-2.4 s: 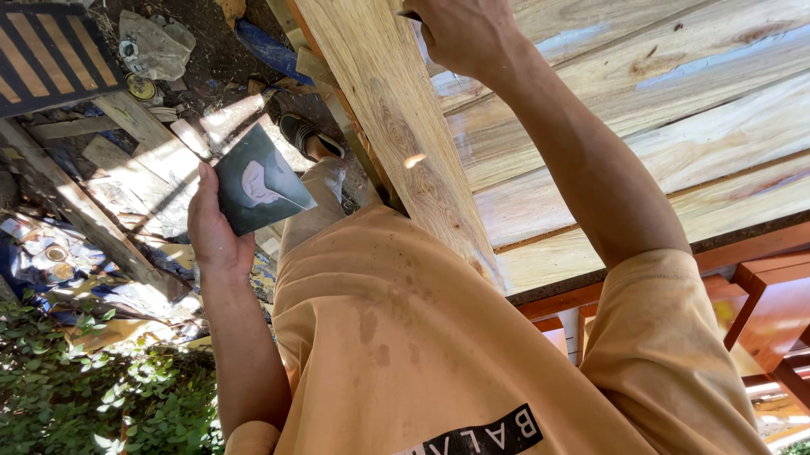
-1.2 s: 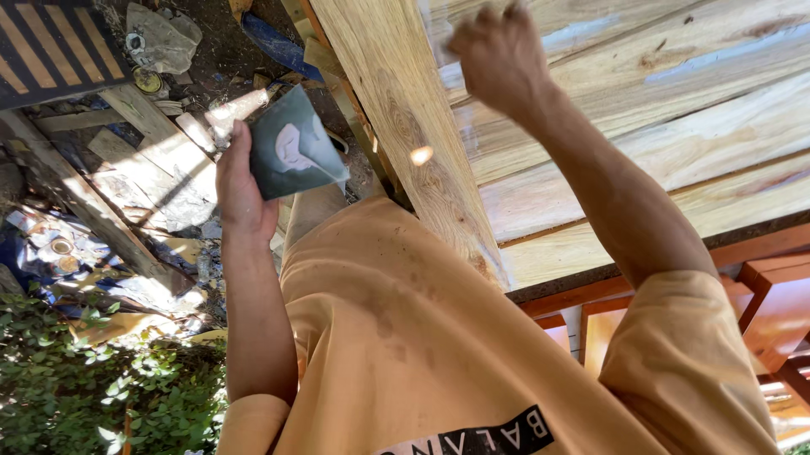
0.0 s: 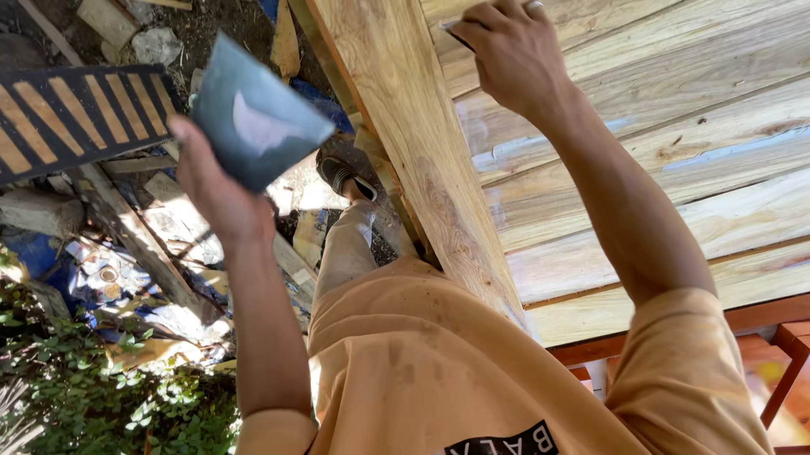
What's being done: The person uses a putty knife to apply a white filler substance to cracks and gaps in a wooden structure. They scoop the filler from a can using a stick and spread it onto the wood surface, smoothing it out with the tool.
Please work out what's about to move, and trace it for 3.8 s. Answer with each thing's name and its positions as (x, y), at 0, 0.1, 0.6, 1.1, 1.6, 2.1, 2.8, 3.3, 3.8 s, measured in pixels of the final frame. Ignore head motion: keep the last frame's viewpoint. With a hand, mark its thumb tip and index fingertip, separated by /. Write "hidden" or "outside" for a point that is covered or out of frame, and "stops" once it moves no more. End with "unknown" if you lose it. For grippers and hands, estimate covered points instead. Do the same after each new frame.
wide metal scraper with filler blob: (253, 116) (256, 154) (252, 198) (222, 184) (177, 116) (203, 118) (187, 133) (204, 123) (209, 126)
putty knife with black grip: (458, 34) (447, 7) (438, 3) (431, 4) outside outside (431, 10) (444, 16) (465, 5)
left hand: (166, 134)/(209, 108) (179, 162)/(216, 138) (186, 195)/(225, 179) (160, 169)/(203, 163) (98, 91)/(151, 93) (129, 83)/(179, 87) (111, 102)/(163, 104) (128, 95)/(178, 95) (134, 95)/(182, 96)
right hand: (478, 43)/(459, 35) (470, 20)/(451, 6) (461, 21)/(456, 14) (454, 12)/outside (447, 41)/(430, 2) outside (471, 8)/(443, 4) (471, 53)/(445, 25) (454, 54)/(442, 28)

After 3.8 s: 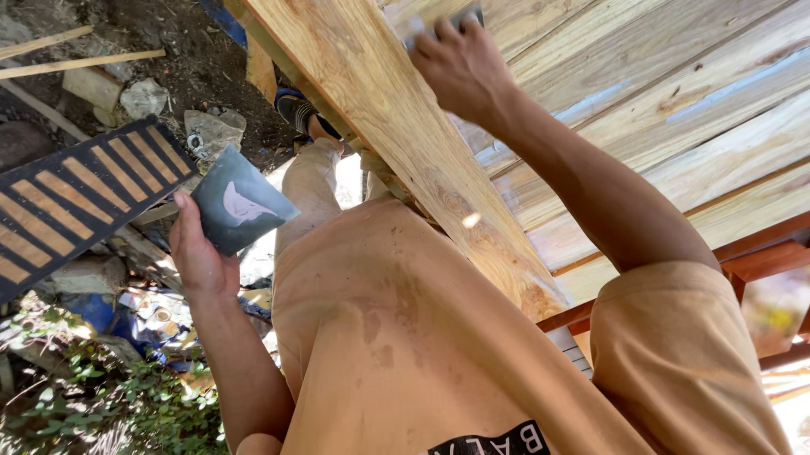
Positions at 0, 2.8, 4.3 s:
wide metal scraper with filler blob: (239, 202) (234, 198) (198, 198)
putty knife with black grip: (443, 28) (432, 58) outside
left hand: (174, 198)/(210, 181) (171, 201)/(204, 182) (125, 200)/(164, 179)
right hand: (442, 76)/(425, 53) (461, 58)/(436, 47) outside

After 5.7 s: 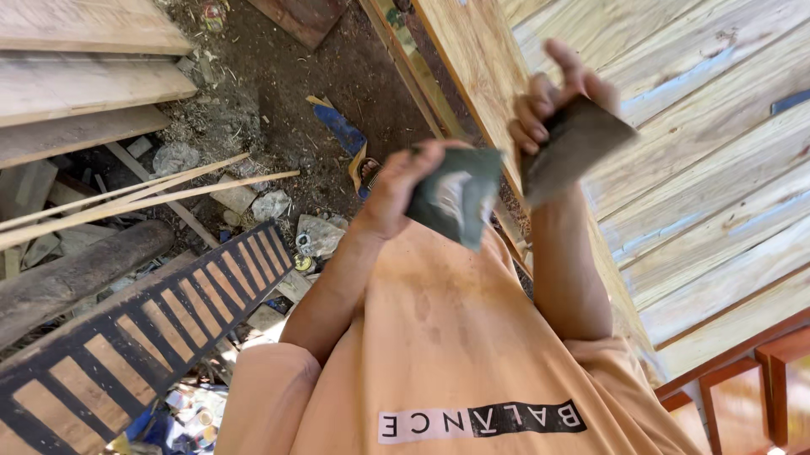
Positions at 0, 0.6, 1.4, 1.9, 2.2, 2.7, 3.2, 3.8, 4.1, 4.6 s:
wide metal scraper with filler blob: (456, 192) (386, 47) outside outside outside outside outside outside outside outside
putty knife with black grip: (573, 145) (488, 10) outside outside outside outside outside outside outside outside
left hand: (427, 144)/(458, 140) outside/(403, 16) outside outside outside outside outside outside outside outside
right hand: (579, 82)/(533, 65) outside outside outside outside outside outside outside outside outside

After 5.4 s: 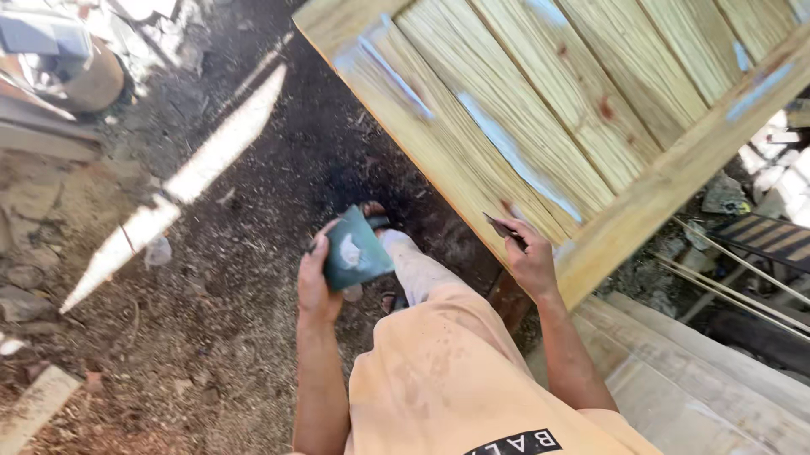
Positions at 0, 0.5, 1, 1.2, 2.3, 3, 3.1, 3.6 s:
wide metal scraper with filler blob: (354, 252) (187, 36) outside outside outside outside outside outside
putty knife with black grip: (505, 230) (340, 37) outside outside outside outside outside outside
left hand: (317, 239)/(334, 223) (144, 6)/(173, 9) outside outside outside outside outside outside
right hand: (508, 236)/(498, 219) (353, 49)/(339, 28) outside outside outside outside outside outside

